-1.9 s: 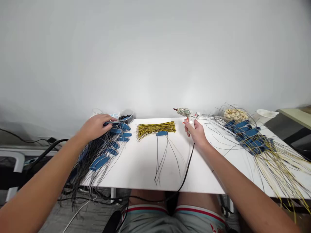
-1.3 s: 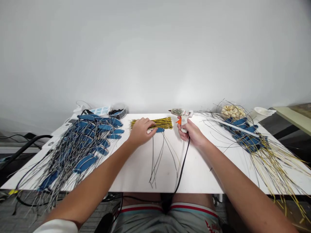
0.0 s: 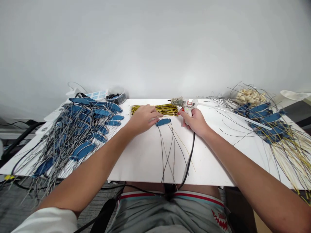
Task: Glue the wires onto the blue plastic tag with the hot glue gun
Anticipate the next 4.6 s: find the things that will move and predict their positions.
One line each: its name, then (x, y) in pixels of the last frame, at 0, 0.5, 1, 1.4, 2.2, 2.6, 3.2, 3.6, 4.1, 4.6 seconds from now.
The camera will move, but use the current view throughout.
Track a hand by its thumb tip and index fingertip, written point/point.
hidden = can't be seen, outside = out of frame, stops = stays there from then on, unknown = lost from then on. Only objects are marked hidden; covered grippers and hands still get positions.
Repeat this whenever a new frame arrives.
hot glue gun: (185, 104) (185, 104) (185, 104) (184, 104) (184, 104) (183, 104) (182, 104) (182, 104) (191, 101) (197, 98)
single yellow-black wire: hidden hidden hidden hidden hidden (150, 115) (149, 116) (142, 111) (157, 79) (179, 114)
left hand: (158, 118)/(161, 117) (164, 119)/(163, 120) (163, 118)/(163, 119) (163, 120)/(163, 121) (161, 117)/(163, 115) (133, 121)/(126, 123) (129, 123)/(127, 126) (122, 111)/(118, 113) (127, 74)/(122, 74) (167, 117)/(165, 117)
right hand: (179, 111)/(179, 116) (178, 111)/(178, 115) (179, 111)/(178, 116) (179, 111)/(178, 116) (178, 112)/(179, 116) (178, 111)/(178, 115) (177, 112)/(178, 114) (177, 112)/(178, 114) (184, 107)/(184, 109) (188, 104)/(186, 108)

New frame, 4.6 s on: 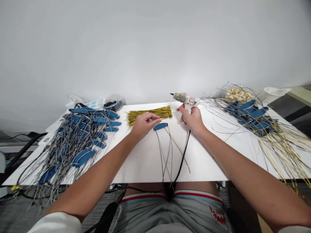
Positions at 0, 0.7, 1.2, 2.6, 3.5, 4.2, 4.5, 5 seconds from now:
hot glue gun: (187, 101) (177, 107) (178, 107) (176, 108) (189, 99) (180, 105) (180, 106) (174, 111)
blue plastic tag with wires: (161, 126) (161, 126) (161, 126) (161, 126) (147, 120) (154, 114) (157, 120) (155, 122)
single yellow-black wire: (173, 116) (169, 119) (168, 119) (172, 118) (183, 116) (184, 117) (184, 117) (181, 119)
left hand: (161, 121)/(160, 121) (161, 121)/(161, 122) (157, 120)/(156, 121) (159, 117)/(158, 118) (148, 110)/(144, 119) (154, 112)/(155, 112) (159, 119)/(162, 115) (156, 114)/(159, 120)
right hand: (179, 107)/(179, 111) (172, 114)/(172, 117) (177, 115)/(171, 116) (169, 116)/(171, 119) (179, 110)/(183, 109) (171, 116)/(175, 119) (170, 117)/(173, 119) (167, 123)/(169, 123)

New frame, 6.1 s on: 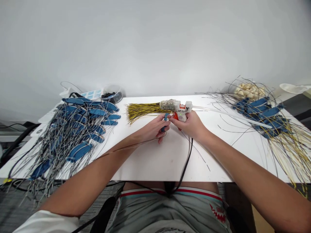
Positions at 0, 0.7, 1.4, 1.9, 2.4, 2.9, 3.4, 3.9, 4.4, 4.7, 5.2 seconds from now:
hot glue gun: (176, 107) (179, 106) (179, 107) (177, 108) (176, 109) (176, 109) (182, 104) (181, 103) (178, 105) stops
left hand: (172, 123)/(170, 122) (165, 114)/(170, 125) (165, 113)/(169, 124) (165, 110)/(170, 125) (166, 114)/(169, 126) (167, 115)/(169, 126) (163, 111)/(165, 122) (163, 111)/(166, 122) (168, 114)/(168, 126) stops
right hand: (170, 119)/(173, 120) (172, 120)/(175, 120) (170, 120)/(176, 122) (168, 121)/(175, 121) (168, 123)/(172, 123) (168, 123)/(173, 122) (182, 120)/(176, 112) (177, 122)/(176, 109) (167, 119)/(172, 116) (167, 121)/(174, 121) (169, 122)/(173, 123)

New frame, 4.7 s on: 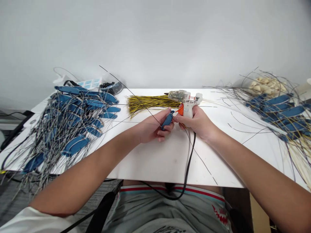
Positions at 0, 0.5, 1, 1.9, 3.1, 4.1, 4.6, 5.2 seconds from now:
hot glue gun: (186, 100) (186, 100) (186, 100) (187, 104) (184, 106) stops
blue plastic tag with wires: (168, 120) (167, 120) (166, 120) (157, 111) stops
single yellow-black wire: (196, 109) (196, 109) (195, 109) (191, 107) stops
left hand: (173, 108)/(173, 123) (172, 111)/(173, 125) (172, 110)/(173, 123) (160, 101)/(163, 112) stops
right hand: (172, 116)/(180, 117) (174, 117)/(179, 119) (174, 119)/(180, 116) (179, 109)/(179, 122) (177, 110)/(180, 125) stops

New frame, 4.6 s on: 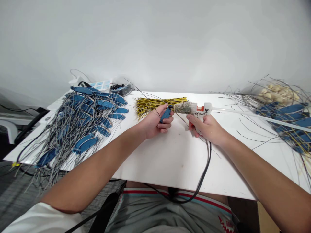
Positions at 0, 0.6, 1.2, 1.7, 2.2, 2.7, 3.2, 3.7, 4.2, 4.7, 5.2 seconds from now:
hot glue gun: (193, 110) (193, 110) (194, 110) (193, 110) (193, 110) (193, 109) (193, 109) (193, 110) (192, 110) (199, 106) (205, 102)
blue plastic tag with wires: (166, 114) (166, 114) (165, 114) (165, 114) (166, 114) (166, 114) (165, 114) (165, 114) (166, 113) (166, 114) (173, 123)
left hand: (169, 105)/(171, 115) (169, 104)/(171, 115) (169, 104)/(171, 115) (168, 105)/(171, 115) (168, 104)/(171, 115) (168, 104)/(171, 115) (168, 104)/(171, 115) (168, 105)/(171, 115) (168, 104)/(170, 115) (169, 104)/(171, 115) (180, 115)/(178, 128)
right hand: (186, 114)/(191, 127) (185, 114)/(190, 128) (186, 114)/(188, 127) (185, 115)/(188, 126) (185, 115)/(187, 125) (186, 114)/(188, 125) (185, 113)/(188, 126) (185, 114)/(189, 126) (185, 115)/(188, 129) (190, 110)/(191, 124) (193, 109)/(194, 115)

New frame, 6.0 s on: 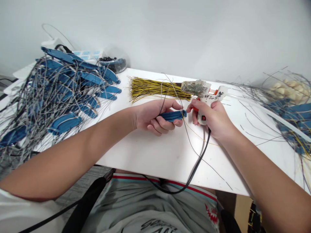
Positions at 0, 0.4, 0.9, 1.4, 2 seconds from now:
hot glue gun: (203, 93) (204, 93) (206, 92) (213, 89) (199, 98)
blue plastic tag with wires: (173, 116) (173, 115) (169, 105) (161, 94) (163, 98)
left hand: (184, 108)/(174, 123) (183, 107)/(175, 120) (179, 98)/(171, 111) (166, 87)/(166, 98) (168, 89)/(169, 100)
right hand: (192, 100)/(189, 112) (191, 100)/(190, 111) (194, 97)/(189, 110) (199, 96)/(196, 106) (187, 104)/(190, 119)

